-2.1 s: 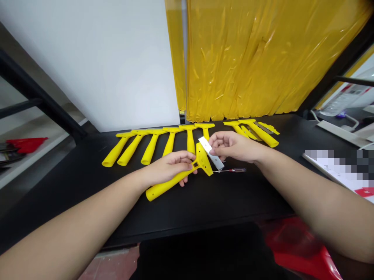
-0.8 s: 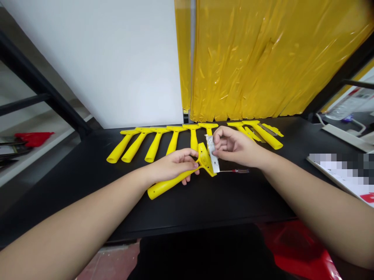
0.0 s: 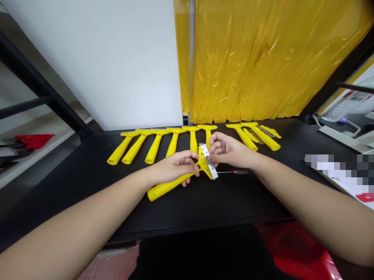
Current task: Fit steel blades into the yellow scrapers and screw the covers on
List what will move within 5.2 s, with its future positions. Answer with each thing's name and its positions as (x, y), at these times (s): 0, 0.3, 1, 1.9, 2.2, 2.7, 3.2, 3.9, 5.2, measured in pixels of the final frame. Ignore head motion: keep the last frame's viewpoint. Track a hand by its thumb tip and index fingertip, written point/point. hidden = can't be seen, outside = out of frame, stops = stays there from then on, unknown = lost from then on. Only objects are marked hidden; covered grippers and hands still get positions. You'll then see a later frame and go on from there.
yellow scraper handle: (179, 180) (179, 180) (179, 178) (184, 175) (185, 174) (186, 170) stops
yellow scraper cover plate: (233, 151) (233, 151) (233, 151) (233, 151) (233, 151) (233, 151) (233, 151) (228, 148) (225, 150)
left hand: (201, 168)/(202, 164) (201, 169)/(203, 164) (201, 169)/(203, 161) (196, 172)/(210, 156) (195, 172)/(208, 155) (195, 170)/(207, 157) stops
right hand: (207, 161)/(211, 146) (206, 163)/(205, 156) (205, 163)/(210, 157) (207, 162)/(210, 152) (208, 160)/(206, 144) (206, 164)/(206, 149) (229, 135)/(230, 133) (232, 144)/(229, 143) (210, 145)/(211, 146)

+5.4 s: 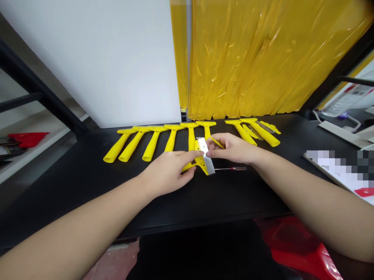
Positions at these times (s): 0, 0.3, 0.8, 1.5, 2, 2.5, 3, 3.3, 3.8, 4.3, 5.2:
yellow scraper cover plate: (217, 142) (220, 142) (219, 143) (216, 144) (214, 148) (216, 145) (212, 141) (212, 142) (213, 142) (205, 149) (203, 155)
left hand: (193, 167)/(204, 155) (192, 167)/(198, 153) (193, 167)/(200, 154) (192, 167)/(202, 152) (193, 169)/(204, 154) (191, 165)/(200, 150) (192, 165)/(200, 148) (192, 165)/(200, 148) (191, 164)/(199, 149) (192, 164)/(196, 150) (192, 165)/(200, 156)
right hand: (204, 158)/(208, 151) (208, 153)/(214, 151) (206, 156)/(210, 154) (203, 157)/(210, 155) (202, 158)/(209, 161) (212, 144)/(211, 145) (214, 140)/(210, 140) (213, 146)/(212, 133) (210, 140)/(226, 140) (203, 154)/(209, 144) (200, 161)/(205, 151)

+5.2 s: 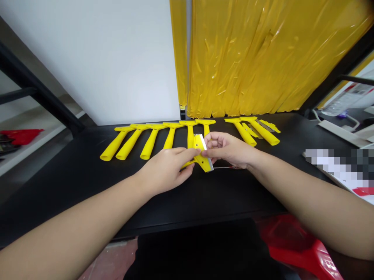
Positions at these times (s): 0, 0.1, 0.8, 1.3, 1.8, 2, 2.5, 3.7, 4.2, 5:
yellow scraper handle: (184, 165) (185, 165) (188, 161) (190, 161) (190, 162) (190, 161) (190, 161) (193, 170) (193, 171) (191, 164)
steel blade: (207, 152) (207, 152) (211, 153) (213, 153) (213, 153) (213, 153) (210, 156) (214, 166) (215, 167) (211, 160)
yellow scraper cover plate: (202, 154) (202, 154) (206, 155) (208, 155) (207, 155) (207, 154) (205, 157) (210, 166) (210, 168) (206, 160)
small silver screw: (224, 147) (224, 147) (224, 147) (224, 147) (224, 147) (224, 147) (224, 147) (207, 157) (208, 158) hidden
left hand: (191, 164)/(199, 154) (192, 164)/(200, 156) (195, 164)/(199, 161) (196, 165)/(203, 161) (195, 164)/(202, 163) (193, 163)/(201, 163) (192, 166)/(199, 164) (196, 171)/(205, 171) (196, 173)/(206, 171) (193, 168)/(200, 167)
right hand: (200, 159)/(204, 149) (200, 160)/(204, 150) (203, 162)/(206, 153) (205, 162)/(206, 154) (205, 156)/(210, 152) (204, 154)/(210, 152) (231, 145)/(227, 145) (206, 158)/(211, 154) (208, 160)/(211, 147) (219, 141)/(220, 135)

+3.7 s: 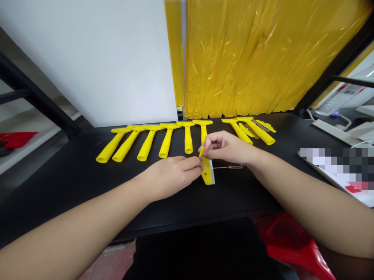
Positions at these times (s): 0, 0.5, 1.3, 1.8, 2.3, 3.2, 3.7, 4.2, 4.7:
yellow scraper handle: (190, 171) (190, 172) (188, 165) (187, 166) (187, 165) (187, 165) (185, 162) (185, 161) (185, 159)
steel blade: (211, 166) (212, 167) (208, 160) (207, 161) (207, 161) (206, 159) (203, 155) (203, 153) (204, 150)
yellow scraper cover plate: (206, 166) (207, 168) (202, 161) (202, 162) (201, 162) (201, 160) (199, 157) (198, 155) (199, 153)
small silver screw: (224, 148) (224, 148) (224, 148) (223, 147) (222, 146) (221, 147) (203, 163) (201, 162) hidden
left hand: (193, 172)/(202, 172) (193, 173)/(203, 172) (189, 169)/(197, 168) (189, 169)/(196, 169) (188, 169)/(196, 169) (189, 168)/(196, 168) (187, 166)/(194, 165) (187, 165)/(194, 162) (187, 165)/(200, 163)
right hand: (203, 158)/(207, 154) (205, 161)/(207, 147) (216, 142)/(216, 136) (228, 147)/(225, 147) (228, 149)/(224, 149) (226, 146)/(221, 148) (205, 166)/(204, 164) (199, 167)/(204, 153) (201, 161)/(204, 146)

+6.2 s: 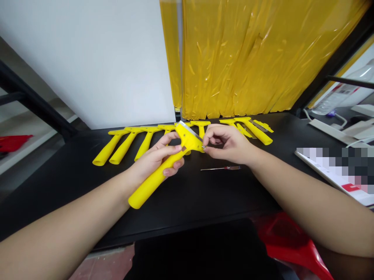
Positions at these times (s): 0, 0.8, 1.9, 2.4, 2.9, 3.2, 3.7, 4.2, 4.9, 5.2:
steel blade: (192, 132) (196, 135) (181, 127) (181, 128) (182, 128) (180, 128) (176, 124) stops
yellow scraper cover plate: (189, 138) (192, 141) (178, 132) (179, 133) (180, 134) (178, 133) (173, 130) stops
small red and blue screwdriver: (225, 168) (225, 168) (216, 147) (214, 146) (213, 145) (212, 143) (207, 136) stops
small silver screw: (199, 146) (201, 151) (188, 139) (188, 139) (188, 140) (185, 139) (180, 135) stops
left hand: (184, 149)/(180, 136) (187, 151)/(181, 140) (177, 143)/(169, 133) (178, 143)/(169, 133) (179, 143)/(169, 134) (178, 142)/(168, 134) (176, 141)/(165, 133) (178, 142)/(165, 134) stops
right hand: (204, 152)/(206, 149) (199, 157)/(204, 143) (221, 156)/(226, 151) (218, 153)/(223, 149) (217, 153)/(223, 147) (213, 149)/(222, 144) (207, 133)/(211, 144) (207, 132)/(213, 143) (206, 140)/(210, 136) (207, 131)/(214, 144)

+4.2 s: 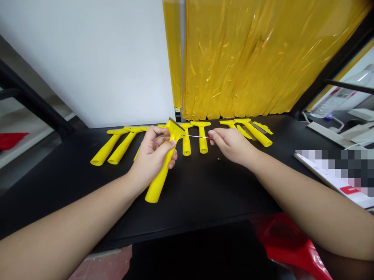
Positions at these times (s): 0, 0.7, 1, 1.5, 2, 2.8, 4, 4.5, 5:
yellow scraper handle: (164, 166) (163, 164) (164, 166) (165, 166) (166, 165) (165, 165) (154, 154) (154, 157) (155, 162)
steel blade: (177, 124) (176, 122) (179, 124) (180, 123) (177, 121) (178, 120) (166, 121) (173, 120) (182, 121)
yellow scraper cover plate: (175, 130) (174, 128) (176, 129) (177, 129) (177, 128) (176, 126) (165, 125) (172, 126) (180, 128)
small red and blue screwdriver: (209, 138) (210, 136) (210, 137) (210, 137) (209, 133) (207, 139) (220, 152) (221, 147) (222, 146)
small silver screw: (181, 135) (181, 133) (182, 133) (183, 132) (183, 130) (182, 131) (174, 129) (182, 130) (189, 134)
small silver screw: (219, 159) (219, 159) (219, 159) (219, 159) (219, 159) (219, 159) (220, 159) (223, 155) (223, 151)
left hand: (179, 142)/(166, 134) (179, 141)/(165, 134) (180, 143)/(167, 135) (179, 144)/(167, 136) (179, 145)/(167, 137) (178, 143)/(165, 132) (161, 131)/(165, 130) (166, 133)/(163, 128) (169, 138)/(166, 127)
right hand: (208, 133)/(214, 144) (207, 140)/(211, 137) (208, 132)/(215, 145) (208, 132)/(214, 144) (208, 133)/(213, 140) (202, 140)/(212, 147) (223, 160)/(224, 161) (227, 156)/(228, 156) (229, 153)/(230, 153)

